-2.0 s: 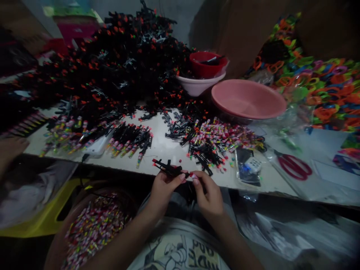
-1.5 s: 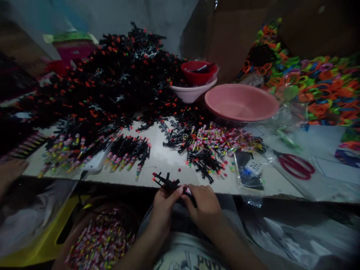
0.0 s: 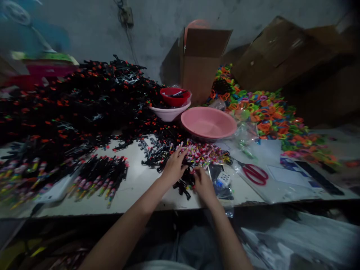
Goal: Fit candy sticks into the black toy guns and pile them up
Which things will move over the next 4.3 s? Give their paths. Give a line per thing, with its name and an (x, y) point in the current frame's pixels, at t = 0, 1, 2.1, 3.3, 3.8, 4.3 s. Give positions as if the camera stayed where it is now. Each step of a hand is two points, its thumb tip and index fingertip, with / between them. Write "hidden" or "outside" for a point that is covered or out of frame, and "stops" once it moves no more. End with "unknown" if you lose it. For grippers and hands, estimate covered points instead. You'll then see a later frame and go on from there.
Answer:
black toy gun with green and orange tips: hidden (150, 181) (117, 168) hidden hidden hidden
left hand: (186, 166)/(188, 152) (167, 187)/(164, 182) (125, 173)/(121, 171) (162, 190)/(156, 179) (161, 193)/(155, 184) (160, 192)/(154, 184)
right hand: (195, 173)/(193, 170) (175, 195)/(173, 191) (195, 176)/(197, 172) (171, 191)/(170, 185) (172, 195)/(170, 194) (163, 199)/(165, 196)

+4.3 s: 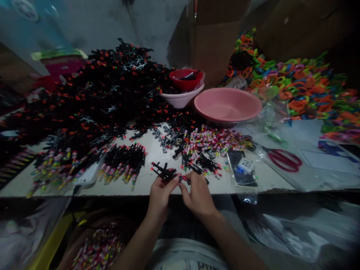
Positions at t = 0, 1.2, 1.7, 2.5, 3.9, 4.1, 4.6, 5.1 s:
black toy gun with orange tip: hidden hidden (174, 161) (169, 169) hidden hidden hidden hidden
black toy gun with orange tip: hidden hidden hidden hidden hidden hidden (153, 154) (162, 165)
candy stick with red cap: hidden hidden (191, 168) (187, 177) hidden hidden hidden hidden
candy stick with red cap: hidden hidden hidden hidden hidden hidden (192, 152) (184, 173)
left hand: (177, 177)/(171, 170) (166, 157)/(164, 147) (181, 167)/(179, 165) (182, 177)/(177, 174) (155, 152)/(154, 144) (163, 150)/(160, 144) (162, 158)/(161, 158) (180, 174)/(174, 168)
right hand: (181, 183)/(182, 181) (193, 153)/(189, 152) (193, 171)/(191, 169) (190, 181)/(188, 179) (188, 152)/(182, 149) (189, 153)/(182, 150) (190, 151)/(193, 152) (186, 177)/(185, 175)

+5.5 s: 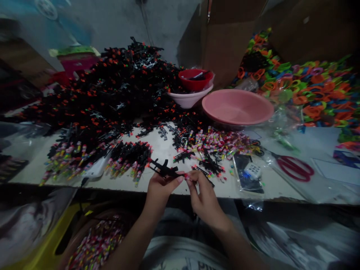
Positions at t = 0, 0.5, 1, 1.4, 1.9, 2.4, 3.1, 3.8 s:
black toy gun with orange tip: (165, 170) (167, 175) (137, 150) hidden hidden hidden hidden hidden
candy stick with red cap: hidden hidden hidden (199, 153) (200, 170) (230, 167) (260, 172) hidden
white patterned earbud case: (253, 171) (253, 171) (253, 171) (253, 171) (253, 171) (253, 171) (250, 166) (208, 187)
left hand: (184, 178)/(179, 172) (180, 176)/(182, 174) (136, 155)/(134, 152) (167, 157)/(168, 150) (184, 146)/(182, 146) (181, 162)/(182, 155) (195, 190)/(198, 184) (206, 195)/(205, 184)
right hand: (191, 182)/(187, 183) (184, 183)/(186, 186) (192, 154)/(193, 151) (198, 156)/(198, 156) (202, 173)/(199, 170) (229, 167)/(226, 165) (246, 167)/(255, 165) (214, 177)/(213, 179)

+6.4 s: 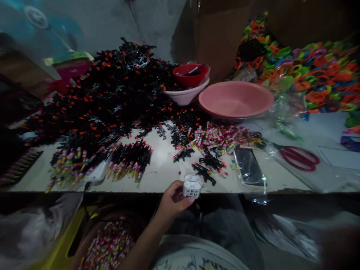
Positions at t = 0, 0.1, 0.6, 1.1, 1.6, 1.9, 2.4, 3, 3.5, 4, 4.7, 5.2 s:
black toy gun with green and orange tips: (183, 154) (183, 154) (183, 154) (183, 154) (184, 153) (180, 157) (185, 162) (184, 165) (187, 167) stops
candy stick with red cap: hidden (245, 204) (221, 195) (261, 161) (212, 173) (226, 169) (271, 172) (273, 178) (275, 183) (264, 153) (267, 155) (270, 181)
white patterned earbud case: (192, 188) (193, 191) (202, 191) (247, 159) stops
left hand: (194, 199)/(188, 190) (195, 201)/(189, 191) (201, 201)/(197, 190) (172, 167)/(173, 161) (181, 157)/(180, 150) (178, 160)/(173, 150) (183, 166)/(180, 163) (183, 170)/(179, 167) stops

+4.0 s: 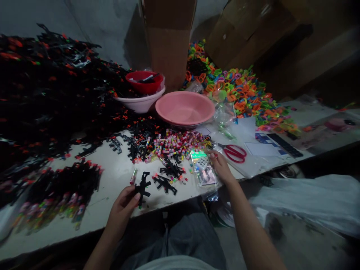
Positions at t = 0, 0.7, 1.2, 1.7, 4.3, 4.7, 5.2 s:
candy stick with red cap: (213, 156) (215, 158) (219, 182) (230, 179) (206, 160) stops
right hand: (212, 154)/(206, 153) (214, 156)/(208, 154) (214, 181)/(208, 179) (227, 177)/(220, 177) (194, 163)/(204, 160) stops

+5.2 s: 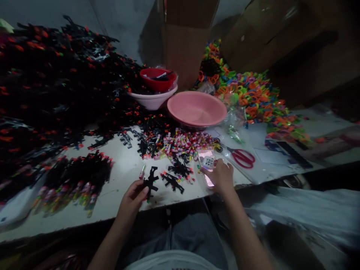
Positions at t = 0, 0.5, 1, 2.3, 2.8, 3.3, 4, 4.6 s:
black toy gun with green and orange tips: (150, 182) (147, 181) (154, 184) hidden hidden (149, 186) (144, 201) (134, 214)
candy stick with red cap: (216, 163) (222, 165) (176, 195) (217, 144) (221, 143) (215, 157) (169, 206) (160, 216)
left hand: (150, 187)/(146, 183) (149, 185)/(145, 180) (163, 195)/(159, 184) unknown
right hand: (202, 165)/(214, 164) (211, 165)/(216, 165) (179, 198)/(176, 194) (216, 142)/(212, 145) (218, 142)/(213, 146) (214, 158)/(211, 157) (172, 210)/(169, 205) (164, 222)/(163, 220)

